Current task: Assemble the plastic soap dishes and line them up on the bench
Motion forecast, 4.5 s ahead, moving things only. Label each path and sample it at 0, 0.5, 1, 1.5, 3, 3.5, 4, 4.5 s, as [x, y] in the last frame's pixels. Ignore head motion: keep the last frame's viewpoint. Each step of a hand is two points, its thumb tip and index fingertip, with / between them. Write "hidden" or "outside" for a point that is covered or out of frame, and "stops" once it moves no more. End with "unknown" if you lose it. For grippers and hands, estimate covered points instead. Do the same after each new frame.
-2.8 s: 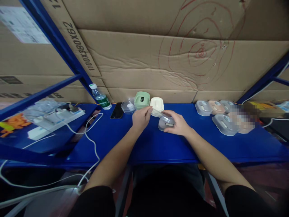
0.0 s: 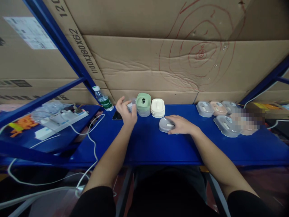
clear plastic soap dish lid: [131, 105] [124, 108] stops
gray slotted soap dish tray: [169, 125] [166, 123] [165, 121] [169, 114] [144, 98] [143, 98] [144, 100] [141, 97]
cream soap dish base: hidden hidden [167, 132] [167, 132] [167, 131] [164, 121] [170, 106] [169, 100]
left hand: [135, 106]/[132, 103] [164, 133]/[165, 118] [163, 130]/[163, 117] [162, 124]/[159, 109] [147, 107]/[139, 99] [145, 105]/[138, 101] [147, 108]/[140, 101] [144, 105]/[139, 103]
right hand: [169, 134]/[164, 118] [167, 132]/[162, 115] [168, 129]/[164, 113] [181, 106]/[177, 112] [174, 141]/[164, 125] [170, 130]/[166, 120] [180, 106]/[177, 111] [178, 102]/[172, 103]

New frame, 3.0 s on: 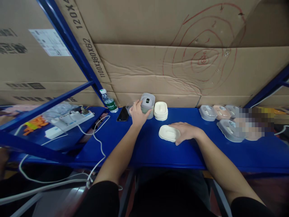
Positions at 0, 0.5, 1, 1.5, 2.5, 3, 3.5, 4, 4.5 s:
cream soap dish base: [169, 133] [167, 124] [173, 109] [172, 103] [160, 107] stops
left hand: [151, 110]/[143, 101] [148, 108]/[142, 104] [150, 110]/[144, 104] [148, 108]/[142, 106] [147, 108]/[143, 105] [145, 108]/[144, 105] [144, 107]/[144, 105] [144, 107]/[144, 104] [149, 109]/[143, 102]
right hand: [177, 144]/[167, 127] [173, 133]/[169, 122] [183, 109]/[180, 113] [180, 105]/[175, 106] [159, 112]/[161, 120] [161, 110]/[158, 121] [167, 110]/[168, 118] [165, 111]/[167, 117] [165, 111]/[167, 110]

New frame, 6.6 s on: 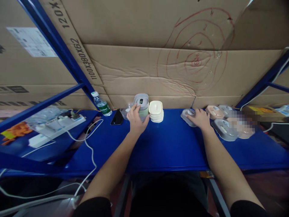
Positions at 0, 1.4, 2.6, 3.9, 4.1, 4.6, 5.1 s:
clear plastic soap dish lid: [190, 116] [164, 124] [123, 107] [125, 110] stops
gray slotted soap dish tray: [190, 119] [168, 133] [168, 133] [165, 131] [165, 130] [166, 123] [165, 120]
left hand: [149, 115]/[140, 106] [156, 122]/[157, 121] [125, 108]/[117, 104] [162, 141]/[168, 124] [162, 141]/[167, 123] [162, 133]/[162, 124] [160, 129]/[158, 120]
right hand: [187, 114]/[193, 110] [170, 135]/[166, 121] [172, 119]/[171, 115] [168, 140]/[162, 122] [168, 138]/[163, 122] [168, 132]/[167, 117] [169, 128]/[170, 117]

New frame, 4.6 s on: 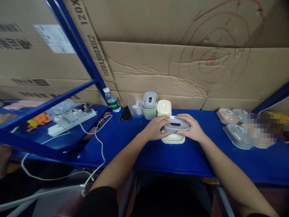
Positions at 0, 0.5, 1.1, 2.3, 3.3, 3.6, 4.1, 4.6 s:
gray slotted soap dish tray: [175, 124] [174, 120] [174, 116] [150, 96] stops
cream soap dish base: [173, 139] [173, 139] [173, 139] [173, 139] [173, 136] [177, 125] [179, 106] [166, 105]
left hand: [170, 134]/[170, 125] [168, 130]/[167, 120] [167, 127]/[166, 119] [156, 104]/[148, 101] [157, 106]/[152, 101] [172, 130]/[170, 126] [169, 123]/[169, 115] [156, 115]/[156, 112]
right hand: [176, 133]/[176, 118] [178, 129]/[179, 118] [180, 127]/[185, 111] [174, 133]/[171, 122] [179, 146]/[171, 129] [181, 135]/[178, 121] [176, 111]/[184, 107] [161, 107]/[171, 103]

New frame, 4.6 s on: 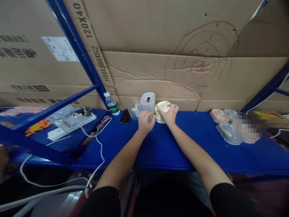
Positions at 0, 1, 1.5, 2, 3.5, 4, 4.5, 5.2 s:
clear plastic soap dish lid: [229, 131] [229, 131] [229, 131] [223, 129] [179, 121] [179, 120] [131, 92] [135, 108]
gray slotted soap dish tray: [229, 134] [229, 134] [229, 134] [223, 133] [177, 131] stops
left hand: [154, 116]/[154, 113] [150, 112]/[149, 110] [158, 118]/[158, 116] [164, 123]/[164, 121] [173, 133]/[175, 126] [171, 132]/[168, 123] [134, 105]/[127, 101] [136, 108]/[128, 102]
right hand: [159, 109]/[168, 105] [163, 111]/[169, 101] [200, 111]/[205, 107] [209, 118]/[217, 115] [184, 128]/[188, 108] [176, 130]/[191, 107] [176, 130]/[184, 108] [173, 133]/[176, 112]

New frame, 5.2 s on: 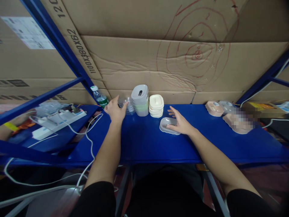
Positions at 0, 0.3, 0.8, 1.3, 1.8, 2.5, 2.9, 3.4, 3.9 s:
gray slotted soap dish tray: [170, 125] [170, 125] [167, 126] [164, 127] [163, 126] [161, 119] [164, 115] [156, 117] [160, 108]
left hand: [127, 103]/[118, 96] [125, 102]/[116, 96] [158, 122]/[157, 114] [162, 137]/[165, 117] [160, 136]/[165, 117] [158, 127]/[158, 114] [157, 119]/[157, 113] [147, 109]/[148, 114] [144, 111]/[152, 109]
right hand: [166, 128]/[169, 106] [168, 130]/[166, 111] [168, 136]/[163, 119] [165, 137]/[161, 120] [163, 135]/[160, 120] [166, 127]/[164, 117] [176, 115]/[170, 112] [166, 126]/[161, 114] [166, 124]/[167, 118]

